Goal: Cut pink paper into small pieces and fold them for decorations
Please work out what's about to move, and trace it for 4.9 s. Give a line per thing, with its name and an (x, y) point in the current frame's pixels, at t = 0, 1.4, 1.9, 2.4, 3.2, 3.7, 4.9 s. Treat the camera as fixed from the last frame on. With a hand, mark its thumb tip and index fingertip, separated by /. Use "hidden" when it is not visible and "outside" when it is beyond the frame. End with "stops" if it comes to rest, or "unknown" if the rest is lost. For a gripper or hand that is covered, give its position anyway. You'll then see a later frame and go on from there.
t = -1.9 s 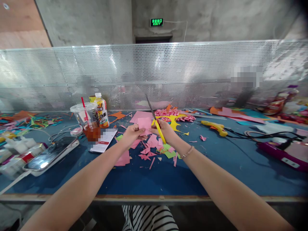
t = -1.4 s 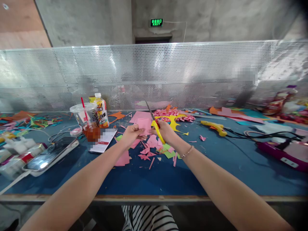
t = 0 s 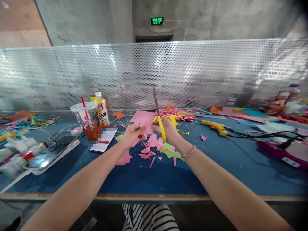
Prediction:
yellow-handled scissors: (159, 118) (154, 120) (152, 128) stops
folded pink paper: (146, 125) (140, 131) (135, 124) stops
left hand: (147, 127)/(143, 133) (141, 125)/(138, 130) (131, 119)/(130, 125) (133, 119)/(134, 123) (132, 119)/(132, 124) (133, 119)/(133, 123) (134, 119)/(135, 124)
right hand: (148, 125)/(155, 123) (149, 127)/(157, 127) (151, 130)/(154, 134) (151, 131)/(157, 137) stops

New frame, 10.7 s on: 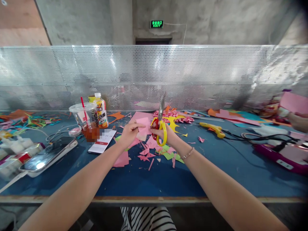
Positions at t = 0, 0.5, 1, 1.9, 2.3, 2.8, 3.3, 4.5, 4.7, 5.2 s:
yellow-handled scissors: (160, 121) (162, 120) (163, 120) (153, 127) (149, 130) stops
folded pink paper: (143, 125) (142, 129) (142, 125) (128, 117) (130, 117) (130, 117) (130, 117) (132, 118) stops
left hand: (137, 130)/(146, 129) (140, 122)/(145, 130) (145, 127)/(144, 123) (137, 121)/(134, 121) (138, 121)/(136, 121) (138, 122)/(137, 121) (138, 121)/(136, 121) (139, 120)/(138, 121) (137, 119)/(137, 121) (138, 121)/(139, 124)

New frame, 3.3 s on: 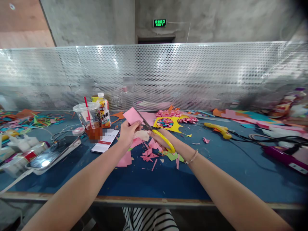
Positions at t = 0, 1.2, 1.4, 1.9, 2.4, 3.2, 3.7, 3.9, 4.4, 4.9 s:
folded pink paper: (133, 117) (134, 118) (134, 119) (136, 120) (135, 120) (139, 122) stops
left hand: (141, 121)/(139, 121) (142, 120)/(140, 121) (140, 119)/(139, 120) (141, 121)/(141, 124) (141, 121)/(141, 124) (145, 123)/(144, 127) stops
right hand: (146, 132)/(156, 141) (146, 132)/(158, 139) (146, 133)/(156, 140) (150, 130)/(155, 144) (150, 128)/(154, 143) (150, 129)/(156, 144) (152, 127)/(156, 143) (150, 127)/(155, 143) stops

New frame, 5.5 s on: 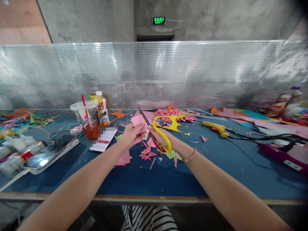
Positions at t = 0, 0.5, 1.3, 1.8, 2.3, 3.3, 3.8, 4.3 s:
yellow-handled scissors: (151, 126) (154, 124) (158, 120) (158, 119) (158, 119) (153, 123) (153, 124) (156, 124)
folded pink paper: (139, 123) (138, 122) (146, 125) (146, 125) (146, 125) (145, 126) (142, 129) (142, 127)
left hand: (145, 124)/(144, 128) (143, 125)/(141, 126) (147, 129)/(144, 127) (145, 126)/(141, 130) (144, 126)/(143, 128) (146, 129)/(143, 125) (141, 134)/(142, 124) (146, 131)/(144, 126)

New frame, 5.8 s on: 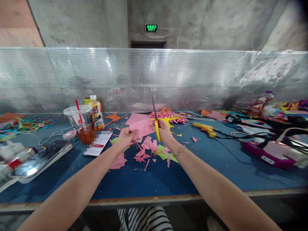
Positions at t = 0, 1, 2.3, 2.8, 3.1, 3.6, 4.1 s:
yellow-handled scissors: (156, 120) (146, 129) stops
folded pink paper: (141, 128) (124, 114) (133, 116) (132, 116) (132, 116) (134, 117) (134, 118)
left hand: (140, 131)/(139, 130) (123, 119)/(122, 118) (130, 122)/(129, 122) (130, 122)/(129, 124) (130, 121)/(129, 123) (132, 123)/(130, 126) (132, 123)/(130, 127)
right hand: (149, 126)/(154, 124) (143, 133)/(146, 135) (142, 134)/(147, 138) (139, 134)/(148, 139) stops

